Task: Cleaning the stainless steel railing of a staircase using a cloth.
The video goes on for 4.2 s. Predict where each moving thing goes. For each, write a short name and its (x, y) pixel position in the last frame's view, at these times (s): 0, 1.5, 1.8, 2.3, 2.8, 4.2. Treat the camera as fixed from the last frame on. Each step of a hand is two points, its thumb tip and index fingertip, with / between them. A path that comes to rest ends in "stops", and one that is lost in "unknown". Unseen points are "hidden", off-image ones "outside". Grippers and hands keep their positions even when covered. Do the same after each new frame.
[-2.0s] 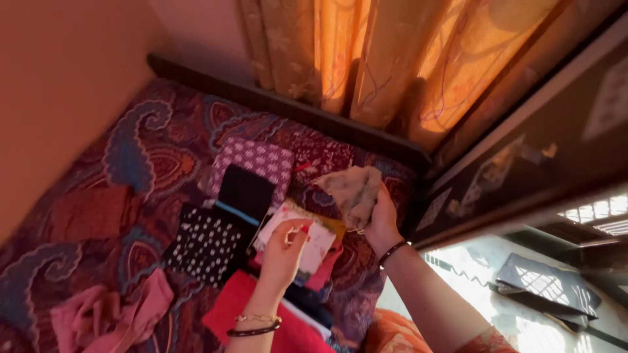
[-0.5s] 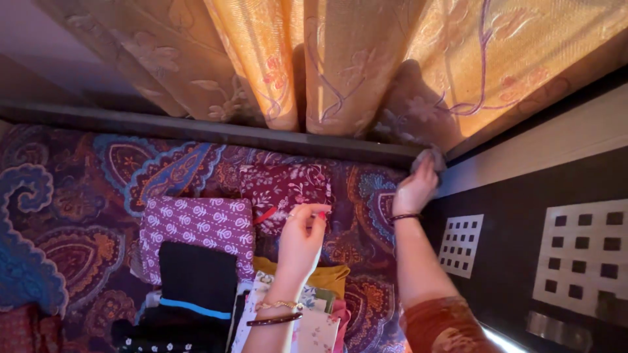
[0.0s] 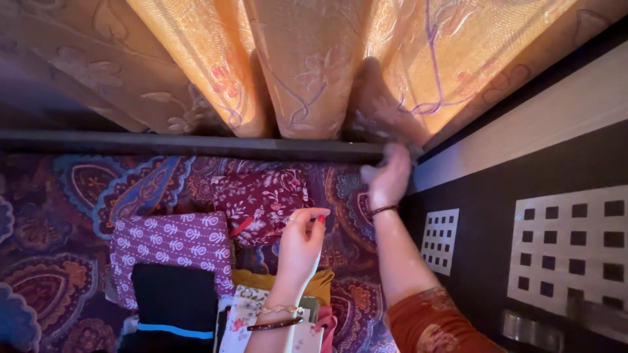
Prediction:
beige-brown cleaning cloth: (397, 155) (214, 142) (173, 143) (102, 139) (106, 136) (389, 164)
left hand: (322, 219)/(326, 214) (172, 209)/(162, 197) (153, 186)/(131, 168) (111, 195)/(79, 178) (114, 211)/(76, 192) (274, 247)/(247, 219)
right hand: (383, 162)/(393, 141) (228, 155)/(209, 140) (166, 156)/(147, 137) (85, 150)/(66, 132) (112, 150)/(88, 132) (400, 158)/(400, 138)

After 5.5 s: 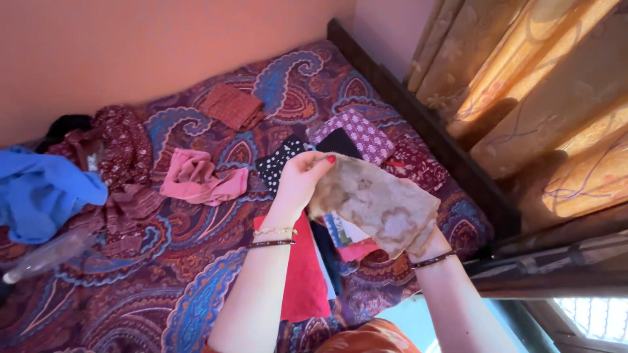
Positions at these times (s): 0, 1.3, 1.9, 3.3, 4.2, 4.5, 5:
beige-brown cleaning cloth: (373, 204) (366, 86) (385, 60) (355, 24) (353, 37) (351, 34) (335, 22)
left hand: (331, 161)/(333, 161) (357, 70)/(357, 71) (388, 72)/(383, 69) (369, 34)/(360, 26) (348, 45)/(342, 42) (352, 81)/(340, 62) (355, 86)/(342, 68)
right hand: (397, 179)/(366, 176) (371, 83)/(368, 80) (380, 80)/(384, 70) (354, 44)/(357, 34) (357, 44)/(357, 32) (354, 40)/(353, 28) (340, 21)/(336, 12)

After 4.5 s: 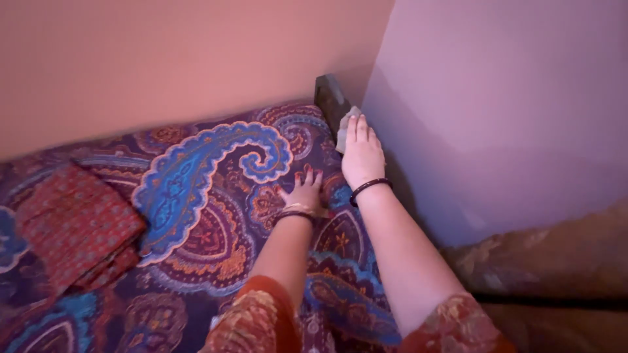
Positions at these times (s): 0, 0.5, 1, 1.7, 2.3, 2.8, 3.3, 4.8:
beige-brown cleaning cloth: (347, 126) (322, 89) (340, 102) (377, 184) (428, 293) outside outside hidden
left hand: (332, 219)/(318, 169) (338, 225)/(322, 176) (334, 221)/(321, 174) (365, 232)/(352, 196) outside outside unknown
right hand: (351, 141)/(354, 116) (331, 89)/(329, 70) (346, 127)/(346, 101) (383, 210)/(390, 173) (440, 324)/(446, 285) outside outside unknown

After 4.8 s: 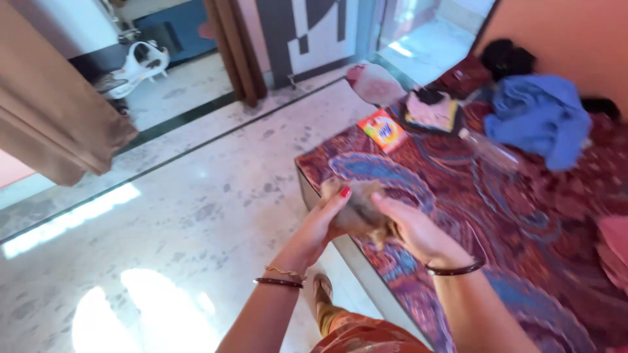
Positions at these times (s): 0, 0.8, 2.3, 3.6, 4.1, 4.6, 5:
beige-brown cleaning cloth: (359, 209) (246, 43) outside outside outside outside outside
left hand: (344, 194)/(361, 190) (213, 42)/(225, 43) outside outside outside outside outside
right hand: (383, 200)/(364, 220) (268, 21)/(263, 25) outside outside outside outside outside

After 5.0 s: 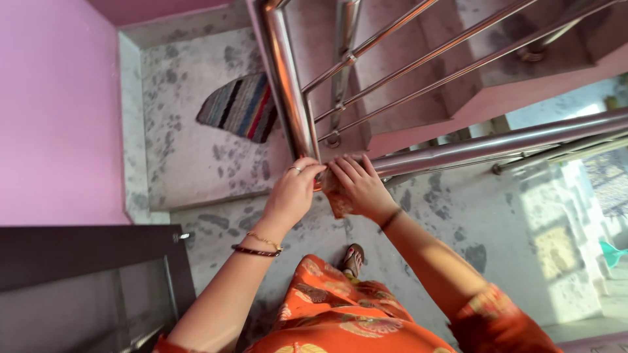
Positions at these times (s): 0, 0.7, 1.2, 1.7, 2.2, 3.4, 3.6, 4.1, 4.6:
beige-brown cleaning cloth: (339, 191) (381, 166) (362, 174) (428, 160) (449, 154) (602, 124) outside outside outside
left hand: (312, 178)/(322, 167) (307, 192)/(316, 181) (344, 178)/(352, 166) (383, 184)/(387, 159) (442, 174)/(448, 136) (587, 120)/(596, 105) (617, 114)/outside outside outside
right hand: (340, 196)/(333, 163) (380, 180)/(380, 151) (359, 187)/(354, 161) (422, 178)/(427, 135) (470, 198)/(491, 172) outside outside outside outside

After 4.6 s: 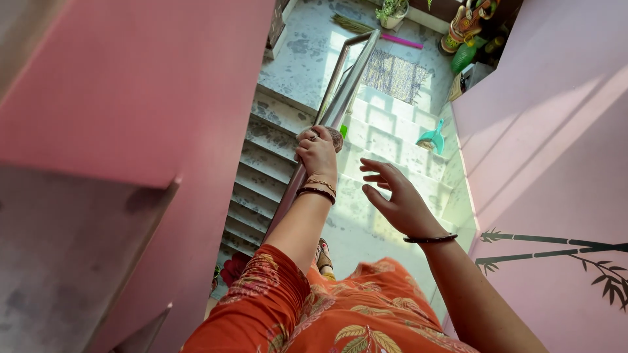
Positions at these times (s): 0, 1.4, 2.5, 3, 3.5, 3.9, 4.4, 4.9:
beige-brown cleaning cloth: (330, 139) (341, 89) (351, 82) (333, 128) (335, 291) outside (267, 324) (246, 313)
left hand: (317, 140)/(310, 127) (339, 90)/(333, 81) (351, 105)/(355, 89) (341, 152)/(334, 135) (326, 285)/(314, 264) outside outside/(241, 348) outside/(215, 352)
right hand: (363, 188)/(361, 162) (396, 93)/(387, 84) (419, 100)/(411, 93) (425, 130)/(412, 116) (376, 284)/(355, 264) outside/(297, 347) (272, 320)/(260, 313) (253, 309)/(239, 309)

